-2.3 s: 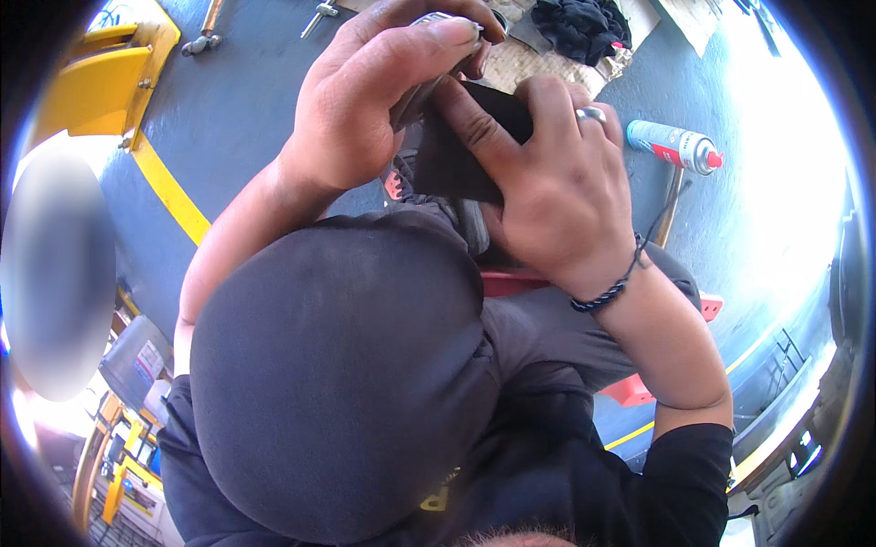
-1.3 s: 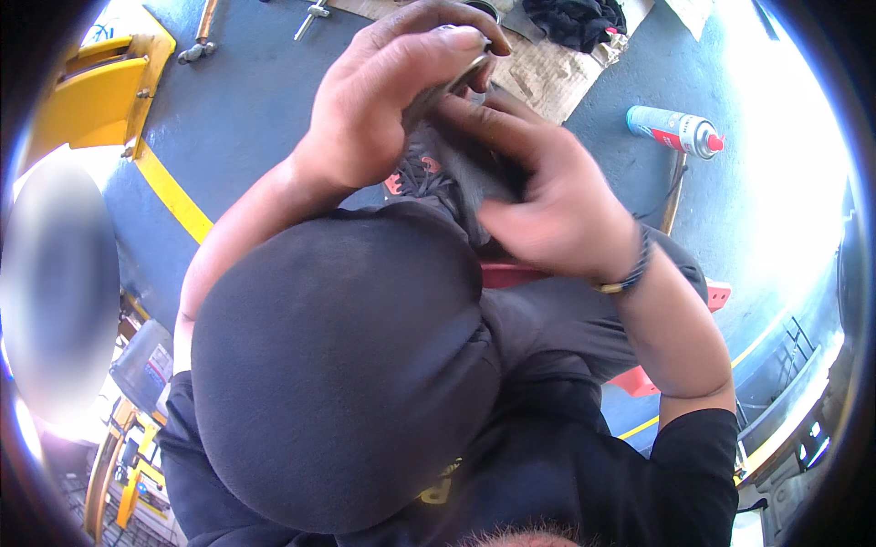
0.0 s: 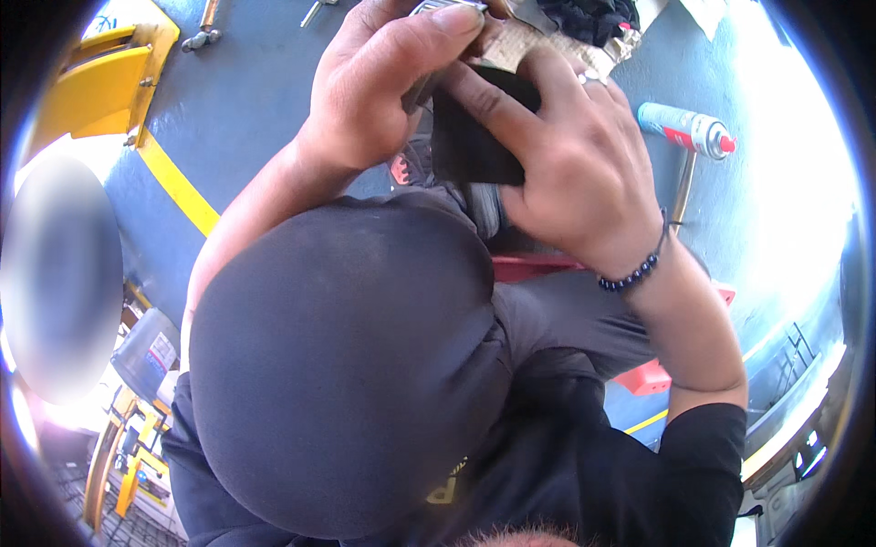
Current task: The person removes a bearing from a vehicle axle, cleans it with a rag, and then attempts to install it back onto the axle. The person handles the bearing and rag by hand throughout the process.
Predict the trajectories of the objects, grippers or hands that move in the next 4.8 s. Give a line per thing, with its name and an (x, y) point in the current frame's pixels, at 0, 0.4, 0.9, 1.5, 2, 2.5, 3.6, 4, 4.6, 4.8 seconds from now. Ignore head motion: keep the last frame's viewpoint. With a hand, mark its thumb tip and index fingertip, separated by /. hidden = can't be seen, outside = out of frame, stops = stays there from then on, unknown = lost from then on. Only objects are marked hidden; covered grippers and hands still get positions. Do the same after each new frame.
steel tapered roller bearing: (435, 55) (453, 27) (442, 53) (456, 66) (459, 45) (481, 52) (446, 45) (462, 56) (469, 66) (477, 101)
dark gray sandpaper sheet: (476, 134) (470, 123) (473, 146) (476, 140) (518, 122) (549, 116) (554, 129) (547, 119) (552, 135) (523, 161)
left hand: (453, 24)/(499, 3) (456, 41)/(501, 2) (395, 12)/(499, 15) (445, 9)/(505, 18) (450, 0)/outside (502, 5)/(553, 6) outside outside (502, 12)/outside (517, 49)/outside
right hand: (497, 179)/(438, 93) (506, 145)/(450, 66) (472, 156)/(422, 71) (518, 163)/(464, 78) (524, 180)/(455, 102) (584, 173)/(485, 113) (555, 122)/(514, 103) (572, 44)/(477, 60) (547, 189)/(475, 147) (529, 177)/(489, 111)

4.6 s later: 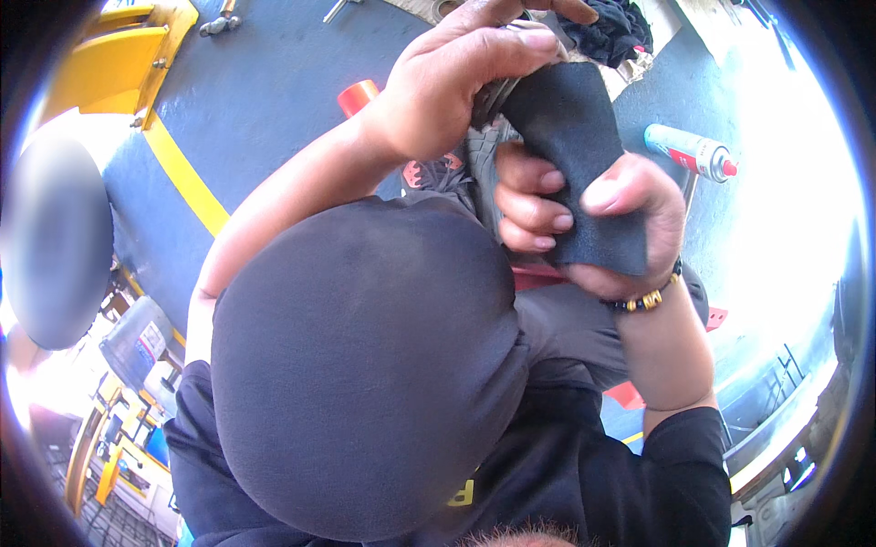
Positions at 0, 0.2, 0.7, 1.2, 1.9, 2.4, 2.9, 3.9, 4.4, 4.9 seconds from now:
steel tapered roller bearing: (504, 82) (509, 117) (509, 104) (525, 118) (540, 106) (529, 100) (552, 86) (499, 59) (518, 49) (602, 71)
dark gray sandpaper sheet: (582, 157) (545, 180) (567, 158) (546, 164) (595, 177) (568, 160) (621, 164) (584, 105) (551, 111) hidden
left hand: (546, 33)/(581, 19) (558, 72)/(588, 20) (549, 70)/(587, 27) (572, 66)/(594, 48) (576, 74)/(622, 49) (564, 51)/(590, 69) (590, 73)/(625, 13) (536, 17)/outside (534, 113)/outside (610, 144)/(641, 11)
right hand: (574, 210)/(506, 163) (549, 195)/(515, 128) (545, 194)/(503, 119) (570, 198)/(528, 134) (574, 253)/(530, 174) (585, 215)/(535, 159) (627, 218)/(591, 172) (552, 78)/(545, 39) (501, 55)/(505, 47) (586, 68)/(572, 32)

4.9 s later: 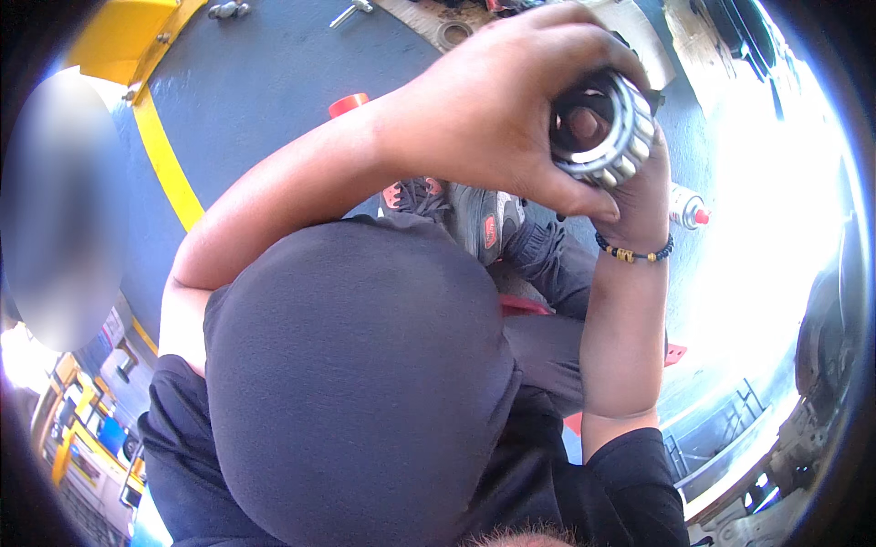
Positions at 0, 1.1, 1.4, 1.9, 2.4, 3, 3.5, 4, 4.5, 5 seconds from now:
steel tapered roller bearing: (602, 129) (575, 72) (589, 79) (634, 99) (649, 144) (618, 231) (615, 269) (604, 307) (698, 212) (662, 145)
dark gray sandpaper sheet: hidden (617, 74) (653, 95) hidden hidden hidden hidden hidden hidden hidden
left hand: (597, 196)/(652, 78) (593, 117)/(576, 30) (609, 153)/(595, 28) (658, 179)/(617, 71) (646, 223)/(627, 97) (591, 283)/(693, 182) (583, 294)/(725, 241) (575, 297)/(707, 298) (686, 282)/(722, 123) (674, 248)/(634, 76)
right hand: (586, 121)/(578, 83) (547, 85)/(553, 63) (562, 90)/(579, 66) (604, 103)/(656, 100) (588, 149)/(631, 118) (547, 237)/(556, 186) (563, 259)/(562, 200) (541, 286)/(525, 206) (661, 183)/(691, 164) (585, 205)/(633, 158)

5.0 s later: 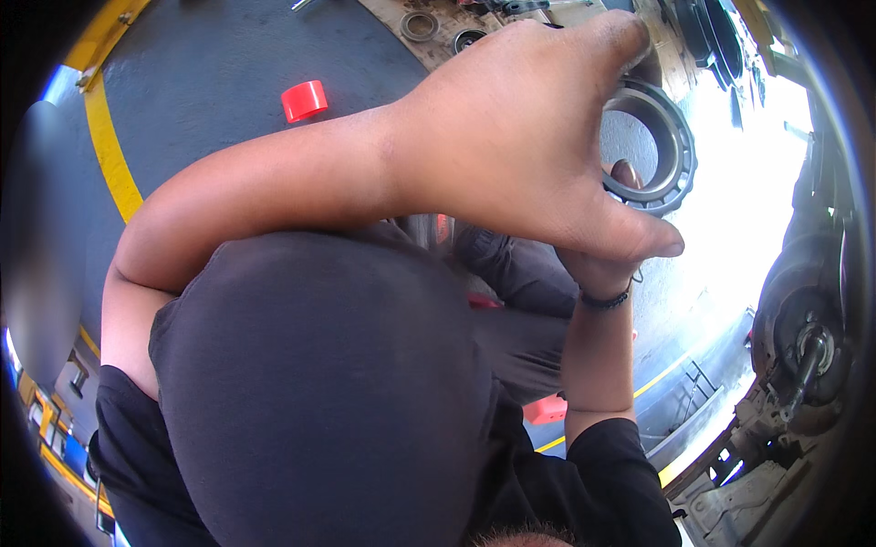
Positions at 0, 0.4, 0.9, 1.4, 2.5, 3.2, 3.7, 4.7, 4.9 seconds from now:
steel tapered roller bearing: (641, 148) (625, 187) (625, 211) (579, 74) (537, 49) (493, 95) (513, 88) (591, 105) (578, 113)
dark gray sandpaper sheet: hidden hidden (598, 216) (548, 240) (609, 147) (535, 150) (539, 139) (665, 196) (667, 205)
left hand: (648, 246)/(617, 79) (600, 312)/(672, 130) (583, 321)/(691, 154) (599, 147)/(602, 45) outside/(554, 19) (470, 35)/(518, 79) (466, 25)/(539, 78) (543, 92)/(590, 114) (519, 35)/(605, 101)
right hand: (545, 199)/(597, 155) (492, 256)/(525, 162) (618, 246)/(596, 157) (612, 212)/(530, 148) (625, 232)/(610, 102) (484, 171)/(550, 102) (476, 123)/(564, 61) (514, 149)/(634, 70) (499, 174)/(632, 75)

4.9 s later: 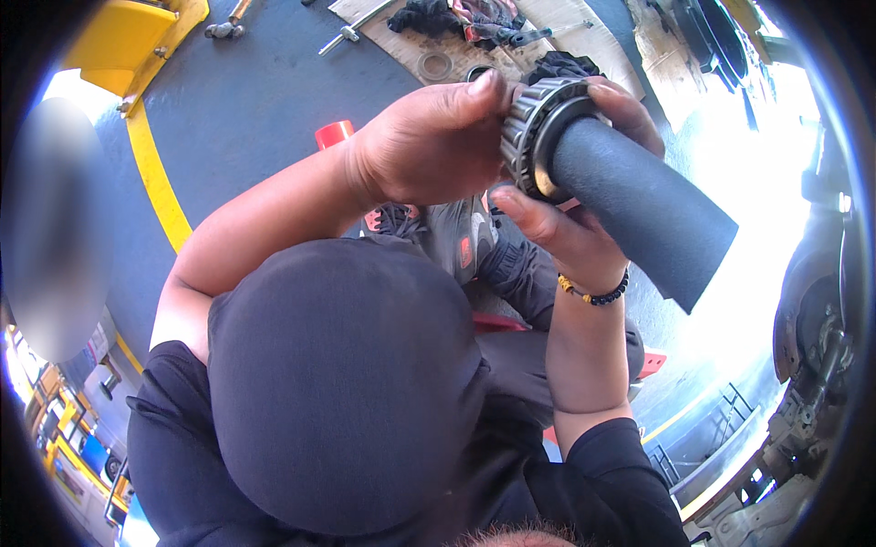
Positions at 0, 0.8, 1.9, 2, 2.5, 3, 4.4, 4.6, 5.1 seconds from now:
steel tapered roller bearing: (550, 137) (545, 150) (480, 63) (485, 66) (480, 69) (508, 62) (510, 73) (513, 74) (508, 82)
dark gray sandpaper sheet: (641, 208) (630, 204) (498, 136) (479, 124) (477, 135) (489, 125) (483, 112) (473, 119) (475, 129)
left hand: (483, 79)/(575, 122) (499, 75)/(551, 119) (430, 28)/(500, 19) (455, 34)/(500, 21) (453, 33)/(527, 48) (457, 32)/(545, 46) (499, 30)/(543, 54) (522, 24)/(564, 31) (522, 38)/(542, 57)
right hand: (491, 198)/(592, 93) (501, 218)/(595, 92) (479, 133)/(488, 92) (459, 135)/(465, 94) (499, 136)/(450, 138) (506, 148)/(476, 118) (487, 132)/(461, 98) (489, 166)/(476, 114) (466, 157)/(474, 126)

